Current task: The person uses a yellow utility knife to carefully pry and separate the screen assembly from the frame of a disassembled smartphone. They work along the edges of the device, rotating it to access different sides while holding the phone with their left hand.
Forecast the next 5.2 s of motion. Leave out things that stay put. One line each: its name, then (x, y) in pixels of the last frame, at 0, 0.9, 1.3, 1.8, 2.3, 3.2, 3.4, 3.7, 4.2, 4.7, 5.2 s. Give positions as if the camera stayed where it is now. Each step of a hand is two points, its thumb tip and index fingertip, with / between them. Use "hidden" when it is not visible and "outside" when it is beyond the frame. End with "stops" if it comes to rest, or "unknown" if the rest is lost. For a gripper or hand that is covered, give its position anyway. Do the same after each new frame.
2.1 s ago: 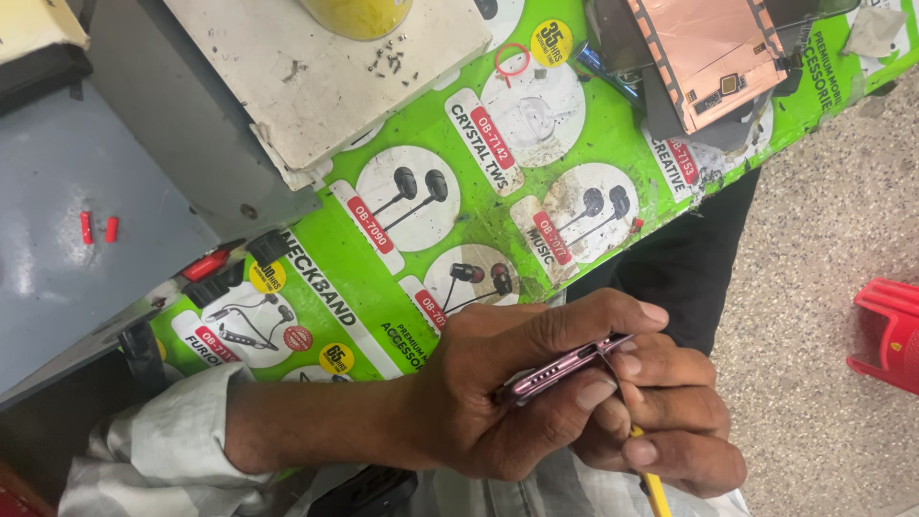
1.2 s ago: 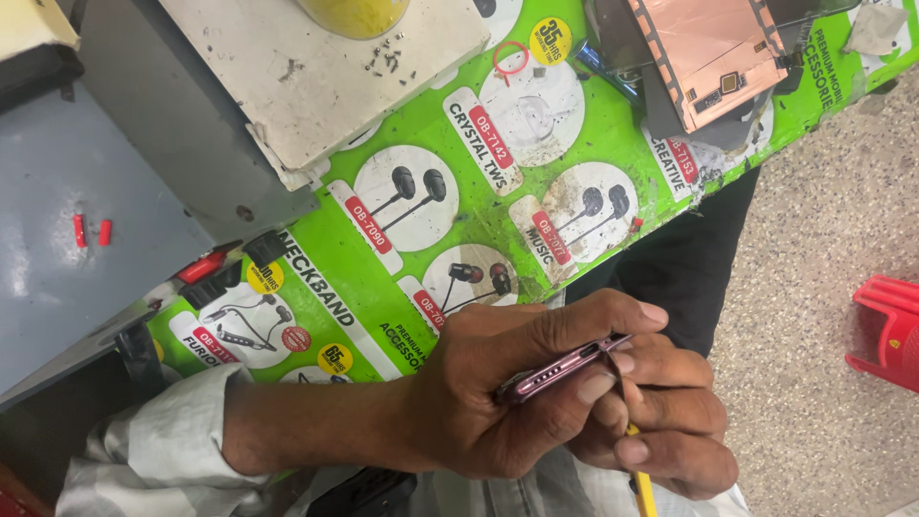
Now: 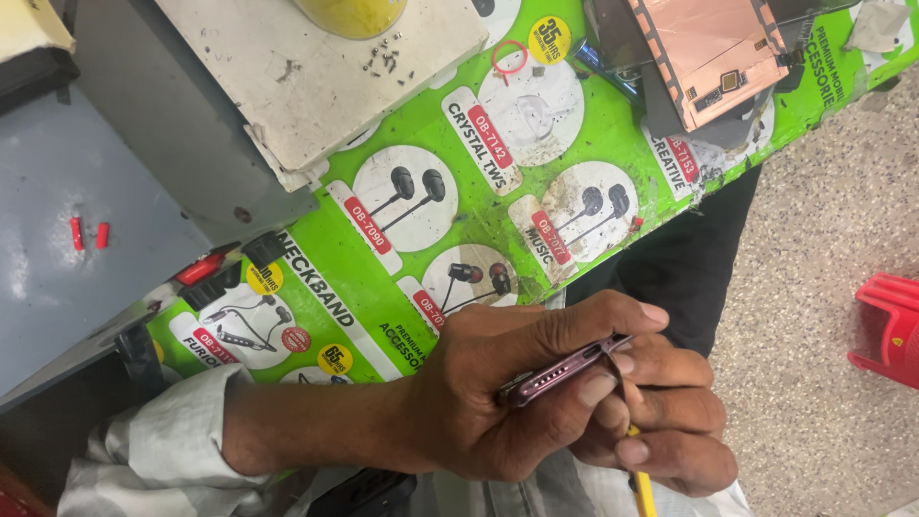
disassembled smartphone frame: (561, 372) (550, 387) (554, 412) (558, 432) (561, 435) (571, 432) (571, 431) (574, 436) (583, 427) (587, 432) (591, 432)
yellow utility knife: (640, 474) (703, 453) (758, 438) (702, 457) (708, 461) (727, 463) (726, 467) (729, 469) (739, 472) (696, 451) (686, 447)
left hand: (592, 375)/(636, 312) (519, 324)/(620, 276) (538, 320)/(633, 296) (575, 423)/(635, 363) (582, 428)/(643, 357) (601, 444)/(648, 398) (594, 445)/(643, 377) (606, 449)/(662, 373) (613, 463)/(663, 378) (619, 468)/(672, 393) (622, 465)/(675, 406)
right hand: (604, 407)/(646, 435) (676, 386)/(714, 412) (677, 374)/(736, 393) (661, 461)/(662, 432) (681, 465)/(676, 435) (684, 458)/(690, 432) (703, 467)/(691, 440) (714, 478)/(696, 444) (670, 457)/(672, 424) (695, 480)/(694, 452) (698, 488)/(695, 463)

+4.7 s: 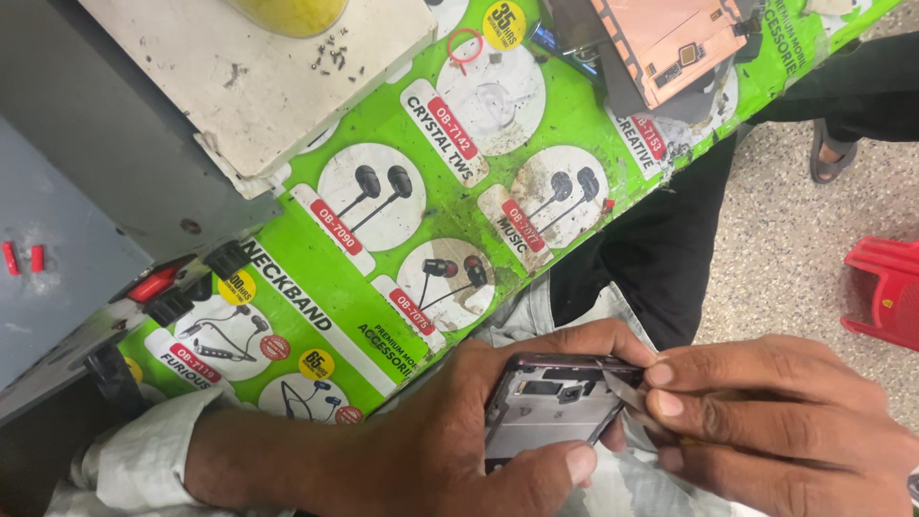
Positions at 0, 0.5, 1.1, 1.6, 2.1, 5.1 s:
disassembled smartphone frame: (550, 428) (554, 428) (552, 417) (550, 418) (547, 419) (85, 363)
yellow utility knife: (675, 438) (664, 434) (659, 421) (654, 412) (656, 416) hidden
left hand: (577, 465)/(641, 380) (581, 461)/(643, 393) (578, 461)/(638, 366) (577, 458)/(633, 359) (569, 454)/(622, 359) (169, 308)/(200, 275)

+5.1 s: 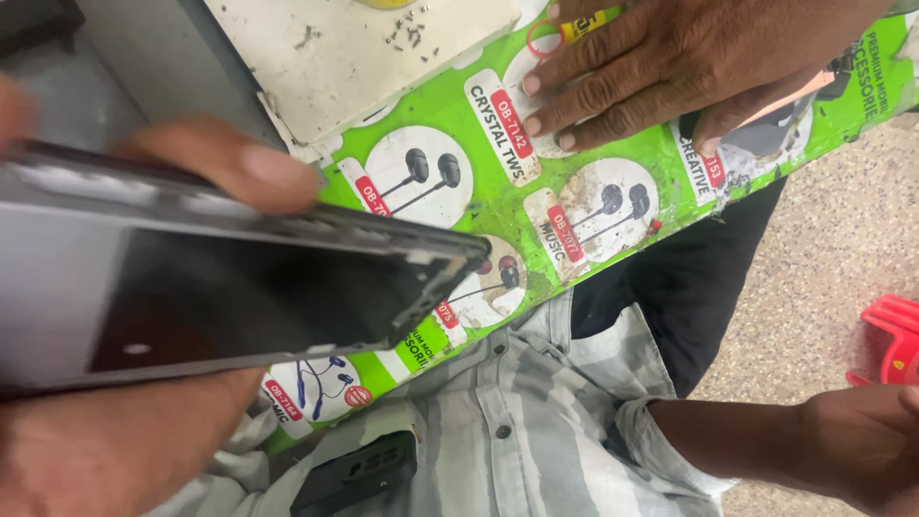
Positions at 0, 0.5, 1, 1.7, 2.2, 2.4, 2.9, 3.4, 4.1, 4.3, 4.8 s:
disassembled smartphone frame: (144, 273) (126, 297) (145, 245) (203, 272) (238, 278) (241, 285) (267, 276) (226, 262) (497, 323) (522, 341) (513, 349)
yellow utility knife: hidden hidden hidden (580, 361) (594, 350) (586, 363) (607, 353) (731, 355) (841, 439) (769, 439) (739, 407)
left hand: (232, 235)/(263, 210) (283, 274)/(307, 256) (199, 273)/(215, 244) (182, 292)/(198, 250) (165, 286)/(176, 241) (164, 291)/(176, 245) (176, 285)/(178, 238) (197, 281)/(191, 233) (548, 266)/(599, 202) (581, 294)/(636, 240) (575, 315)/(639, 255)

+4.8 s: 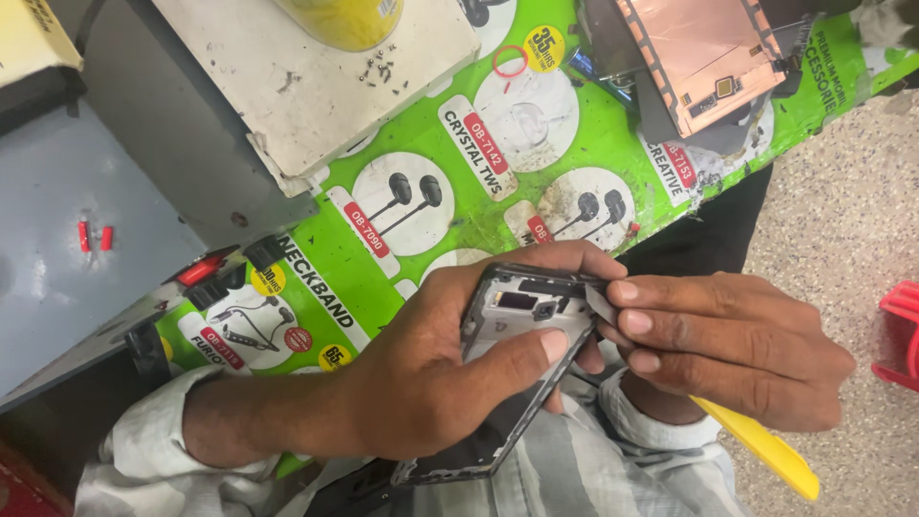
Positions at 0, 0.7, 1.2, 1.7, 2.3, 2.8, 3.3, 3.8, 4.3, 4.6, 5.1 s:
disassembled smartphone frame: (503, 373) (510, 357) (505, 382) (516, 354) (502, 368) (513, 360) (527, 348) (527, 367) (538, 332) (541, 327) (530, 357)
yellow utility knife: (711, 405) (707, 400) (697, 404) (717, 411) (708, 406) (676, 404) (717, 428) (765, 367) (813, 305) (755, 318) (761, 304)
left hand: (553, 339)/(607, 278) (555, 361)/(603, 283) (561, 375)/(621, 315) (558, 371)/(605, 297) (561, 364)/(612, 294) (570, 372)/(609, 305) (563, 368)/(614, 290) (563, 353)/(618, 263) (559, 348)/(610, 263) (569, 355)/(606, 246) (579, 351)/(620, 277)
right hand: (625, 356)/(648, 337) (634, 360)/(645, 336) (604, 351)/(625, 333) (639, 371)/(646, 343) (620, 359)/(637, 334) (593, 355)/(613, 330) (627, 373)/(652, 351) (855, 332)/(854, 240) (734, 280)/(751, 238) (614, 291)/(657, 274) (653, 282)/(677, 261)

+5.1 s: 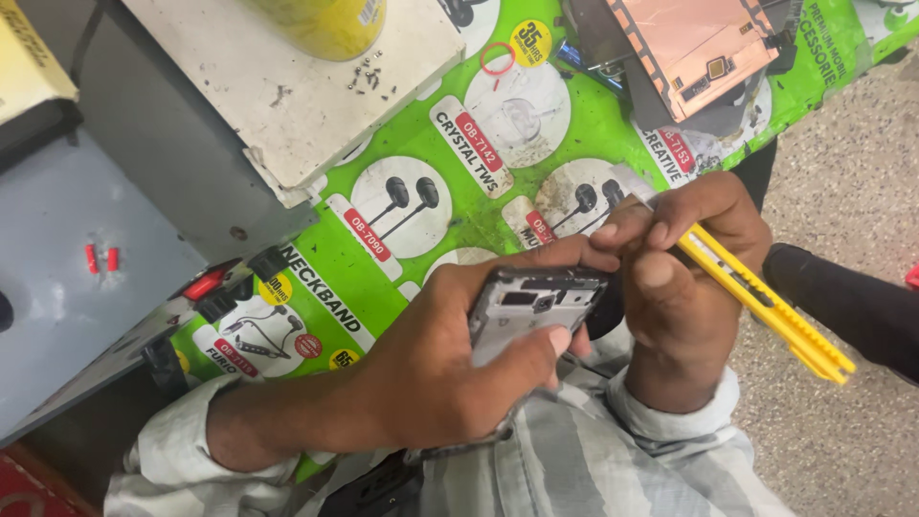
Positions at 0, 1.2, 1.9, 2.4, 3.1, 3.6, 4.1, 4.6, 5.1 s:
disassembled smartphone frame: (514, 352) (551, 366) (561, 376) (559, 370) (492, 349) (499, 367) (498, 374) (520, 329) (561, 351)
yellow utility knife: (744, 287) (731, 334) (747, 366) (744, 372) (779, 365) (734, 373) (749, 347) (645, 435) (605, 478)
left hand: (561, 343)/(601, 268) (592, 380)/(616, 272) (595, 386)/(618, 289) (596, 384)/(612, 292) (513, 287)/(568, 232) (451, 219)/(595, 240) (418, 203)/(578, 253) (561, 363)/(599, 247) (575, 403)/(631, 290)
right hand: (635, 272)/(661, 250) (619, 320)/(674, 283) (614, 342)/(674, 305) (630, 317)/(671, 304) (771, 297)/(754, 261) (679, 322)/(718, 298) (664, 326)/(697, 290) (597, 364)/(662, 378) (574, 432)/(592, 434)

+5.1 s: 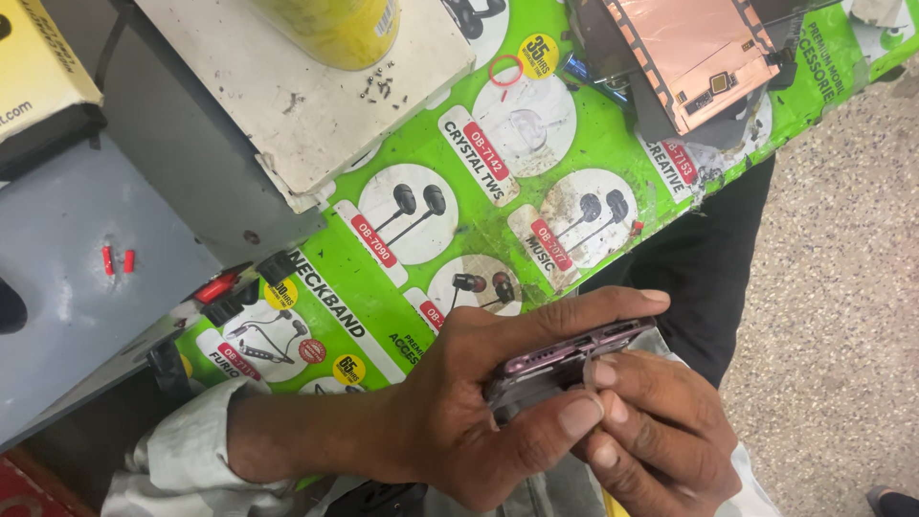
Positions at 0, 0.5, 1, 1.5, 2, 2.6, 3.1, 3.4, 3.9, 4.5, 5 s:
disassembled smartphone frame: (567, 356) (578, 364) (575, 364) (572, 361) (573, 362) (579, 370) (580, 370) (579, 372) (581, 373) (576, 358) (576, 352)
left hand: (581, 407)/(637, 296) (577, 405)/(634, 306) (575, 393)/(638, 307) (568, 383)/(633, 304) (568, 385)/(627, 306) (570, 392)/(635, 316) (571, 389)/(635, 319) (571, 392)/(634, 319) (572, 390)/(634, 320) (575, 376)/(628, 318) (569, 370)/(632, 307)
right hand: (578, 436)/(596, 438) (566, 426)/(597, 442) (568, 428)/(590, 437) (567, 421)/(583, 429) (564, 409)/(584, 420) (571, 425)/(592, 446) (561, 413)/(595, 438) (574, 430)/(595, 445) (565, 423)/(594, 441) (568, 395)/(594, 410) (571, 398)/(591, 409)

